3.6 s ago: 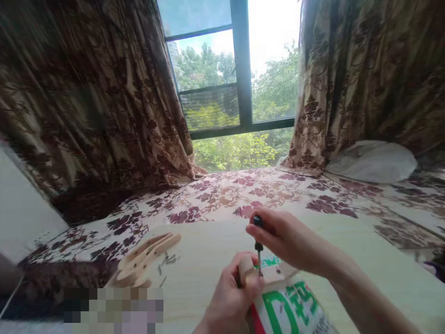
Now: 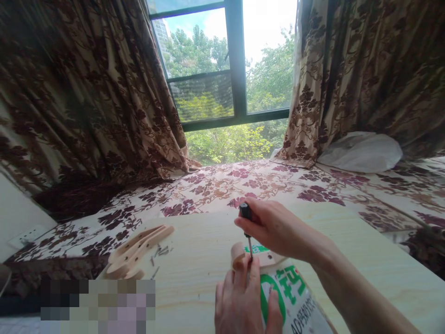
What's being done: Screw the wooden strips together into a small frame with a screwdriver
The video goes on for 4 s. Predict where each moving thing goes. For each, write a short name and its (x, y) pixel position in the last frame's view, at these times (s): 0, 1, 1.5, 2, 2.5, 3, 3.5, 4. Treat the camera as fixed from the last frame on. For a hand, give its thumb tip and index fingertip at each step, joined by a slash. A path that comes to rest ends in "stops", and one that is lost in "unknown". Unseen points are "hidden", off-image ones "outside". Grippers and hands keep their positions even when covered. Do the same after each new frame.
black-handled screwdriver: (248, 233) (251, 245) (244, 254) (248, 241) (248, 242) (248, 244) (249, 245) (247, 242)
left hand: (262, 290)/(255, 258) (273, 283)/(258, 258) (257, 288)/(256, 256) (257, 284)/(255, 254) (258, 283)/(256, 254) stops
right hand: (238, 223)/(251, 227) (247, 228)/(256, 234) (228, 232)/(235, 239) (238, 232)/(245, 229) (239, 228)/(244, 231) (245, 234)/(247, 239) (247, 234)/(253, 241) (243, 234)/(241, 232)

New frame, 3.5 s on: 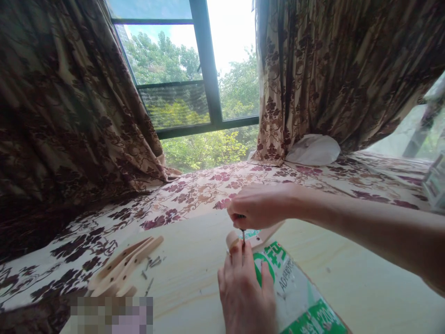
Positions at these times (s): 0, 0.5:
right hand: (240, 221)/(245, 226) (237, 221)/(235, 221)

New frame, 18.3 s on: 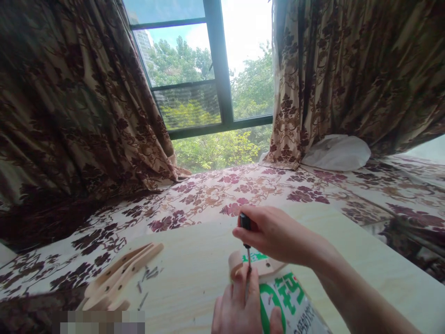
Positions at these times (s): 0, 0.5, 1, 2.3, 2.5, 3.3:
black-handled screwdriver: (248, 244) (253, 249) (252, 255) (250, 255) (249, 258) (249, 254)
left hand: (259, 303)/(253, 268) (261, 303)/(254, 266) (263, 303)/(256, 268) (262, 302)/(256, 270) (262, 302)/(255, 270) (264, 305)/(261, 279)
right hand: (241, 233)/(249, 234) (253, 240)/(257, 242) (254, 244)/(258, 246) (257, 249)/(252, 248) (250, 251)/(252, 253) (254, 245)/(254, 247)

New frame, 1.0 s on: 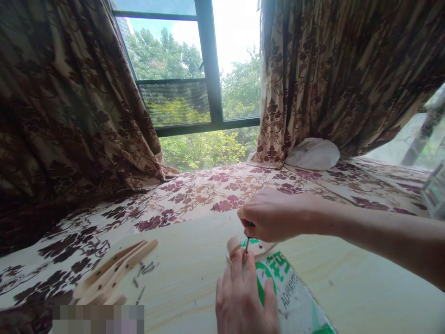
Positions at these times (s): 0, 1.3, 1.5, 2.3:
left hand: (257, 278)/(250, 251) (257, 277)/(250, 252) (257, 277)/(250, 252) (258, 279)/(255, 260)

